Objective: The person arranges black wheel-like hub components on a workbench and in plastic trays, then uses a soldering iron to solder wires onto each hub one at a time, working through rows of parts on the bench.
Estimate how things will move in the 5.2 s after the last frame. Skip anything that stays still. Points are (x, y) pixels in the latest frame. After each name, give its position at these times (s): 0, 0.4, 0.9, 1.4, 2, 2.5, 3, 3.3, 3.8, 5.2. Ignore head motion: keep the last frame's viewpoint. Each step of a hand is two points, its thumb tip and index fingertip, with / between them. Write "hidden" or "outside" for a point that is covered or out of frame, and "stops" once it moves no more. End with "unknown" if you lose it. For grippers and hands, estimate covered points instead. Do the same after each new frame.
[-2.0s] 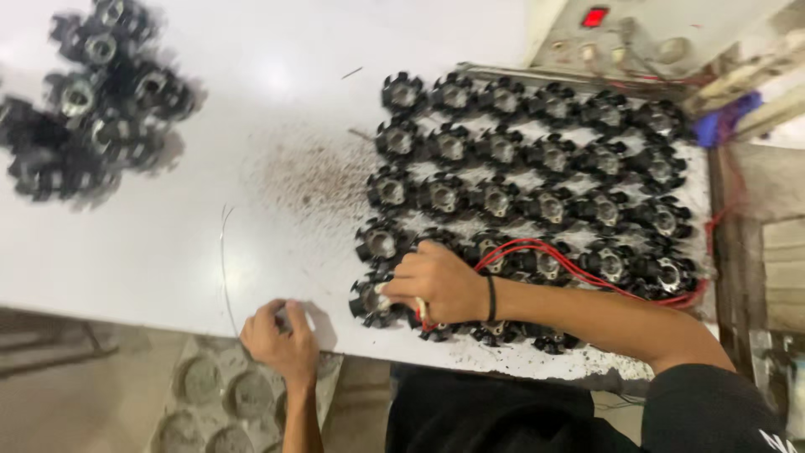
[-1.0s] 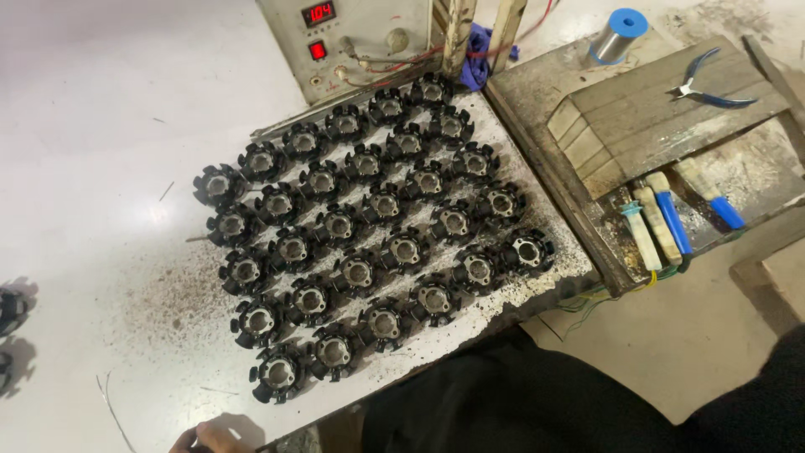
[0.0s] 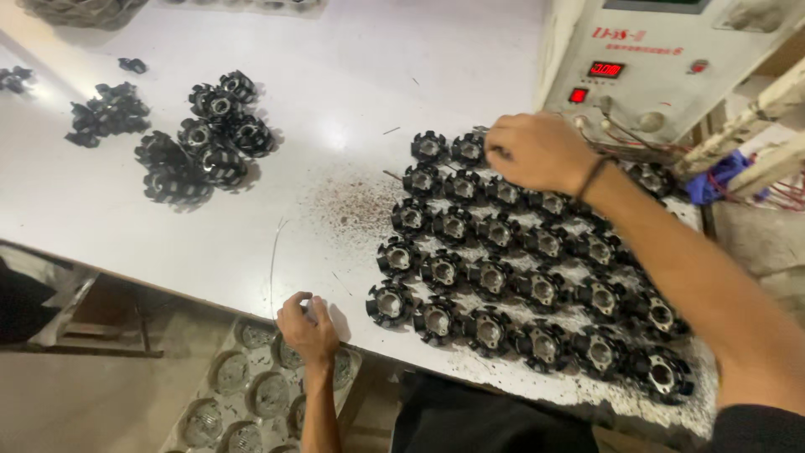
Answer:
clear plastic tray: (252, 396) (252, 396) (252, 396) (275, 368) (6, 370) (244, 284) (294, 237) stops
black stator hub: (428, 147) (420, 141) (409, 167) (395, 201) (398, 174) (378, 120) (318, 155) (277, 136) (279, 117) (279, 117)
black stator hub: (421, 181) (421, 181) (416, 182) (409, 211) (412, 183) (410, 136) (343, 171) (351, 139) stops
black stator hub: (410, 216) (410, 216) (410, 216) (410, 216) (413, 193) (416, 154) (399, 153) stops
black stator hub: (399, 258) (399, 258) (399, 258) (399, 258) (399, 258) (393, 245) (386, 231) (382, 222) (272, 181) (286, 165)
black stator hub: (469, 150) (469, 150) (469, 150) (469, 150) (469, 150) (469, 150) (469, 150) (469, 150) (462, 146) (335, 180)
black stator hub: (463, 187) (463, 187) (463, 187) (463, 187) (463, 187) (463, 187) (463, 187) (463, 187) (463, 187) (378, 199)
black stator hub: (390, 303) (390, 303) (390, 303) (390, 303) (390, 303) (390, 303) (390, 303) (390, 303) (390, 303) (339, 250)
left hand: (317, 300)/(310, 296) (360, 371)/(338, 353) (346, 361)/(341, 361) (265, 392)/(273, 395) outside (407, 222)/(404, 211) (407, 269)/(401, 252) (366, 211)/(377, 209) (309, 187)/(274, 189) (324, 243)/(339, 242)
right hand: (490, 153)/(494, 152) (397, 157)/(430, 150) (404, 194)/(429, 177) (392, 236)/(413, 207) (410, 213)/(417, 182) (393, 165)/(397, 141) (325, 199)/(348, 175) (285, 153)/(289, 129) (442, 164)/(464, 140) (418, 209)/(386, 203)

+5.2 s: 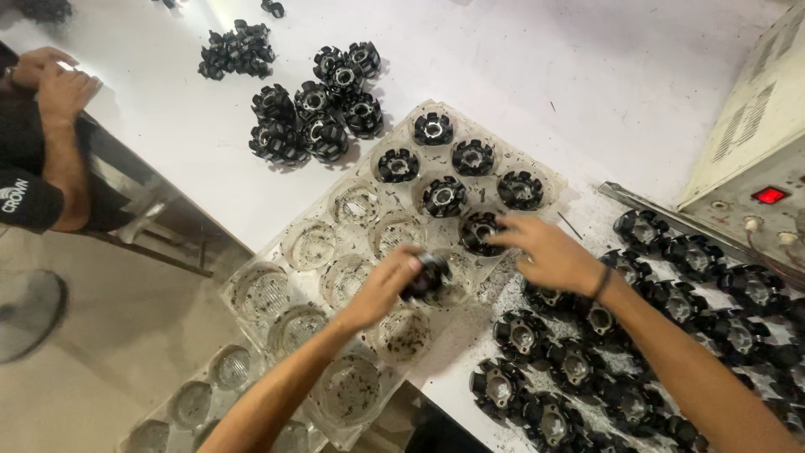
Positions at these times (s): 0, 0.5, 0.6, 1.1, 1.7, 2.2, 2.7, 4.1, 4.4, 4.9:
black stator hub: (481, 233) (573, 193) stops
black stator hub: (425, 277) (349, 204) (441, 176) stops
black stator hub: (522, 333) (519, 327) (519, 331) (543, 281) (390, 237) (490, 207) stops
black stator hub: hidden hidden hidden (545, 294) (540, 239) stops
black stator hub: (499, 388) (499, 388) (499, 388) (499, 388) (413, 294) (317, 242) (393, 211) (417, 208) (417, 212) (412, 216)
black stator hub: (642, 230) (642, 230) (642, 230) (642, 230) (642, 230) (642, 230) (642, 232) (458, 246) stops
black stator hub: hidden (623, 273) (623, 273) (623, 273) (623, 273) (623, 273) (623, 273) (503, 284) (513, 285) (513, 285)
black stator hub: hidden hidden hidden hidden hidden hidden (602, 321) hidden (593, 323) (577, 355)
left hand: (412, 262)/(425, 264) (407, 210)/(401, 191) (440, 215)/(434, 196) (469, 264)/(456, 250) (423, 326)/(411, 302) (346, 260)/(316, 253) (421, 224)/(396, 220) (455, 228)/(413, 214) (453, 230)/(414, 215) (548, 436)/(540, 399)
right hand: (520, 258)/(487, 238) (543, 359)/(508, 332) (541, 368)/(505, 335) (531, 309)/(528, 268) (402, 272)/(387, 231) (520, 250)/(507, 222) (615, 244)/(651, 225) (503, 287)/(487, 258) (618, 351)/(568, 318) (575, 392)/(560, 334)

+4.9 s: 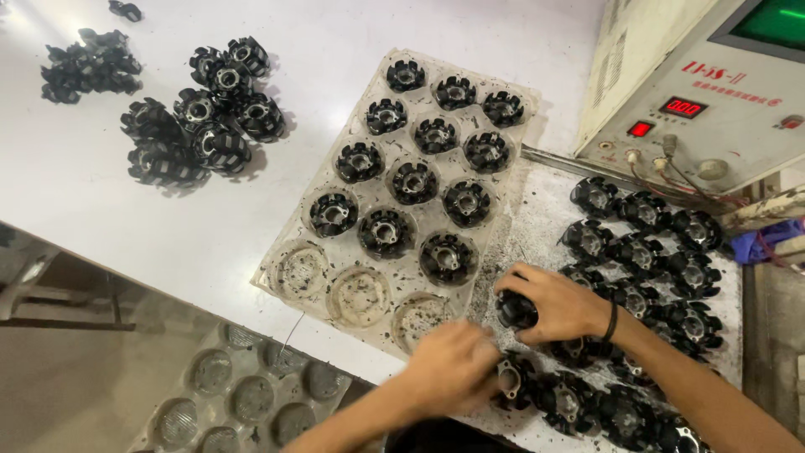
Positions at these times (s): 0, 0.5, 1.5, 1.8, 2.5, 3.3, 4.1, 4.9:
clear plastic tray: (245, 396) (245, 396) outside outside outside (357, 247) (396, 207) (396, 207)
black stator hub: (516, 306) (393, 308) (426, 315) (426, 315) (426, 315) hidden hidden hidden
black stator hub: (509, 380) (484, 381) (306, 261) (306, 261) (306, 261) hidden hidden hidden
black stator hub: hidden (587, 201) (598, 207) (588, 226) (578, 260) (575, 259) (496, 79) (409, 71)
black stator hub: hidden hidden hidden hidden (583, 264) (570, 266) (494, 93) (458, 92)
black stator hub: hidden hidden hidden hidden hidden (569, 274) (505, 122) (511, 111)
left hand: (504, 387)/(489, 355) (492, 420)/(471, 384) (358, 385)/(343, 374) (349, 371)/(344, 376) outside (521, 125)/(505, 113) (430, 127)/(428, 77) (429, 126)/(418, 87)
right hand: (519, 339)/(496, 290) (393, 349)/(367, 305) (578, 205)/(613, 199) (565, 251)/(604, 232) (566, 285)/(589, 268) (553, 292)/(566, 256) (470, 127)/(494, 99) (587, 183)/(592, 177)

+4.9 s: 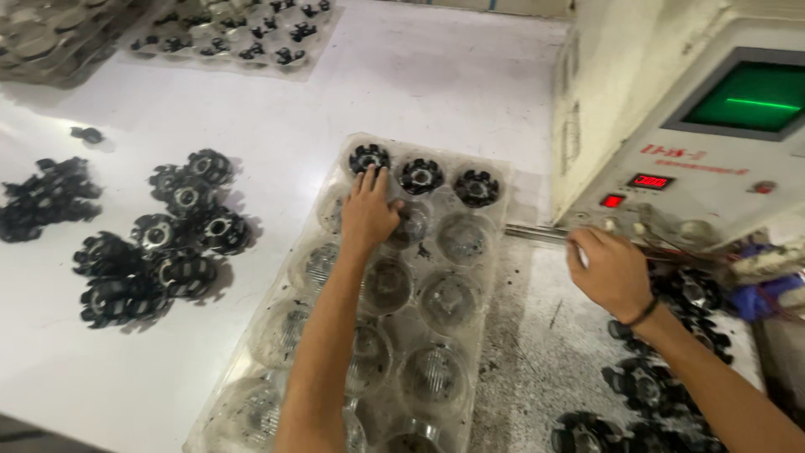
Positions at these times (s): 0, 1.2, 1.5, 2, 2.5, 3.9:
black stator hub: hidden outside (558, 411) (341, 198) (342, 208) (342, 208)
black stator hub: hidden hidden (556, 400) (318, 197) (327, 249) (327, 257)
black stator hub: hidden (623, 357) (618, 338) (599, 319) (465, 214) (401, 218)
black stator hub: hidden (617, 371) (614, 351) (593, 333) (462, 229) (463, 233)
left hand: (399, 204)/(382, 167) outside (538, 426)/(544, 406) (363, 209)/(337, 200) (358, 251)/(326, 252) (367, 260)/(326, 249)
right hand: (569, 247)/(572, 240) (602, 396)/(627, 356) (590, 371)/(618, 340) (574, 352)/(598, 321) (447, 254)/(458, 211) (666, 305)/(697, 292)

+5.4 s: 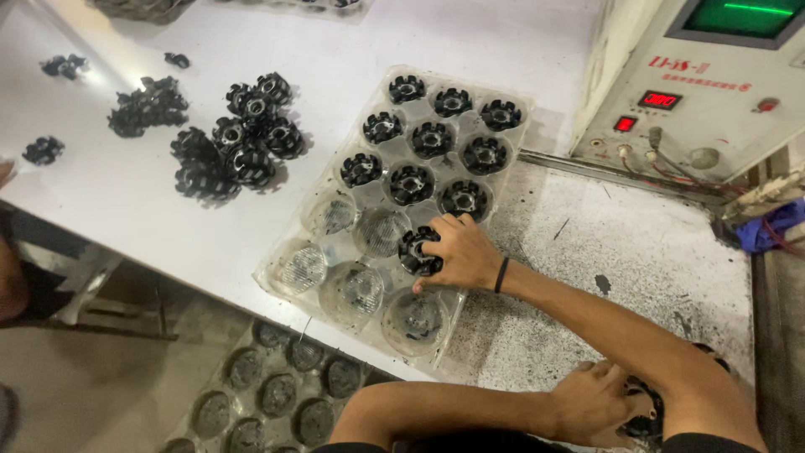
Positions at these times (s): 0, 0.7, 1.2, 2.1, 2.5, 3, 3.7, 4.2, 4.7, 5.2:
clear plastic tray: hidden hidden hidden hidden (423, 149) (456, 59) (461, 34) stops
clear plastic tray: (402, 201) (402, 201) (402, 201) (404, 198) (423, 139) (458, 48) (464, 23) stops
black stator hub: (452, 102) (452, 102) (452, 102) (453, 100) (467, 65) hidden hidden hidden hidden hidden
black stator hub: (501, 115) (501, 115) (501, 115) (500, 113) (515, 76) outside hidden hidden hidden hidden
black stator hub: (382, 127) (382, 127) (382, 127) (383, 124) (402, 85) (434, 9) hidden hidden hidden hidden
black stator hub: (361, 169) (361, 169) (361, 169) (359, 167) (378, 122) (418, 37) outside outside outside hidden
black stator hub: (431, 138) (431, 138) (431, 138) (431, 137) (446, 98) (475, 15) hidden hidden hidden hidden
black stator hub: (484, 154) (484, 154) (484, 154) (485, 153) (498, 113) (522, 22) hidden hidden hidden hidden
black stator hub: (410, 184) (410, 184) (410, 184) (406, 182) (425, 134) (460, 44) outside outside outside hidden
black stator hub: (421, 250) (386, 232) (386, 232) (389, 233) (401, 181) (446, 82) (461, 31) stops
black stator hub: (463, 199) (463, 199) (463, 199) (462, 198) (473, 148) (505, 50) (507, 3) (507, 3) (507, 3) hidden
black stator hub: (430, 258) (441, 255) (441, 255) (447, 254) (457, 197) (497, 89) (506, 39) stops
black stator hub: hidden (336, 210) (334, 210) (337, 211) (355, 163) (403, 71) (419, 24) stops
black stator hub: (642, 413) (332, 199) (303, 262) (308, 267) (325, 210) (386, 108) (402, 53) stops
black stator hub: hidden (694, 361) (688, 394) (356, 290) (374, 226) (430, 114) (443, 61) stops
black stator hub: (692, 435) (692, 435) (681, 409) (409, 314) (429, 240) (483, 125) (490, 71) stops
black stator hub: hidden hidden hidden hidden hidden (274, 89) (271, 81) (308, 97) (510, 197) (510, 197)
black stator hub: hidden hidden hidden hidden hidden (244, 98) (264, 102) (277, 104) (470, 200) (470, 200)
black stator hub: hidden hidden hidden hidden hidden (257, 113) (274, 106) (289, 100) (453, 199) (453, 199)
black stator hub: hidden hidden hidden hidden (228, 135) (228, 135) (228, 135) (228, 135) (228, 135) (266, 148)
black stator hub: hidden hidden hidden hidden (249, 171) (249, 171) (249, 171) (249, 171) (249, 171) (286, 185)
black stator hub: hidden hidden hidden hidden (190, 152) (190, 152) (190, 152) (190, 152) (207, 152) (225, 153)
black stator hub: hidden hidden hidden hidden (202, 175) (202, 175) (202, 175) (202, 175) (202, 175) (249, 190)
left hand: outside/(644, 406) (358, 219)/(336, 206) (327, 270)/(300, 266) (372, 295)/(330, 299) (381, 233)/(349, 241) (441, 112)/(396, 141) (278, 70)/(249, 64) (321, 113)/(307, 83) (232, 124)/(193, 115) (261, 155)/(237, 136)
right hand: (415, 296)/(430, 257) (671, 375)/(695, 339) (659, 409)/(685, 359) (482, 246)/(487, 227) (529, 247)/(541, 222) (529, 249)/(542, 223) (545, 261)/(553, 237) (556, 273)/(569, 250) (553, 264)/(564, 242) (546, 259)/(547, 227)

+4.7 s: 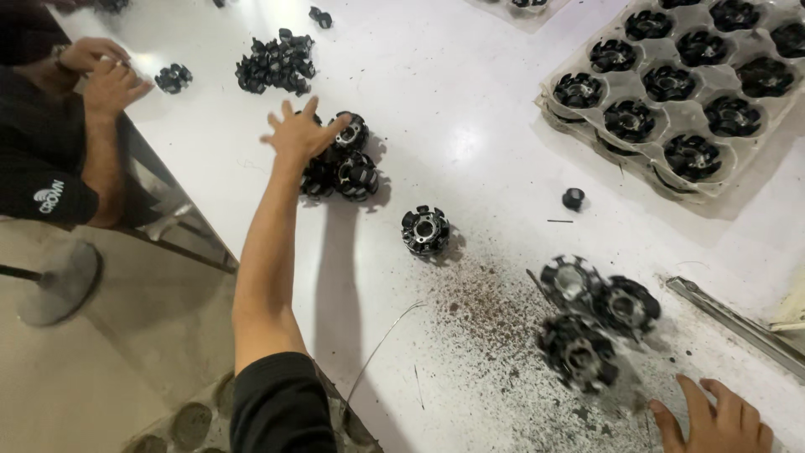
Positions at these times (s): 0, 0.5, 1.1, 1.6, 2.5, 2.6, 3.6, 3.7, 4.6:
black stator hub: (425, 230) (425, 230) (425, 230) (569, 371) outside outside outside stops
black stator hub: (626, 306) (626, 306) (626, 306) (626, 306) (626, 306) (626, 306) (660, 339) (687, 375) (792, 432)
black stator hub: (579, 352) (579, 352) (664, 445) outside outside outside outside outside outside
black stator hub: (348, 131) (381, 157) (539, 236) (568, 270) stops
black stator hub: (356, 176) (386, 203) (539, 289) (566, 332) stops
black stator hub: (320, 141) (337, 148) (484, 215) (517, 251) stops
black stator hub: (314, 176) (348, 199) (465, 263) (497, 302) stops
left hand: (356, 120)/(320, 95) (372, 162)/(355, 131) (528, 243)/(507, 199) (561, 404)/(569, 374) outside outside (671, 364)/(685, 329) (681, 407)/(728, 387) outside
right hand: (660, 411)/(687, 392) (662, 420)/(682, 385) (604, 415)/(641, 383) outside outside outside outside outside outside

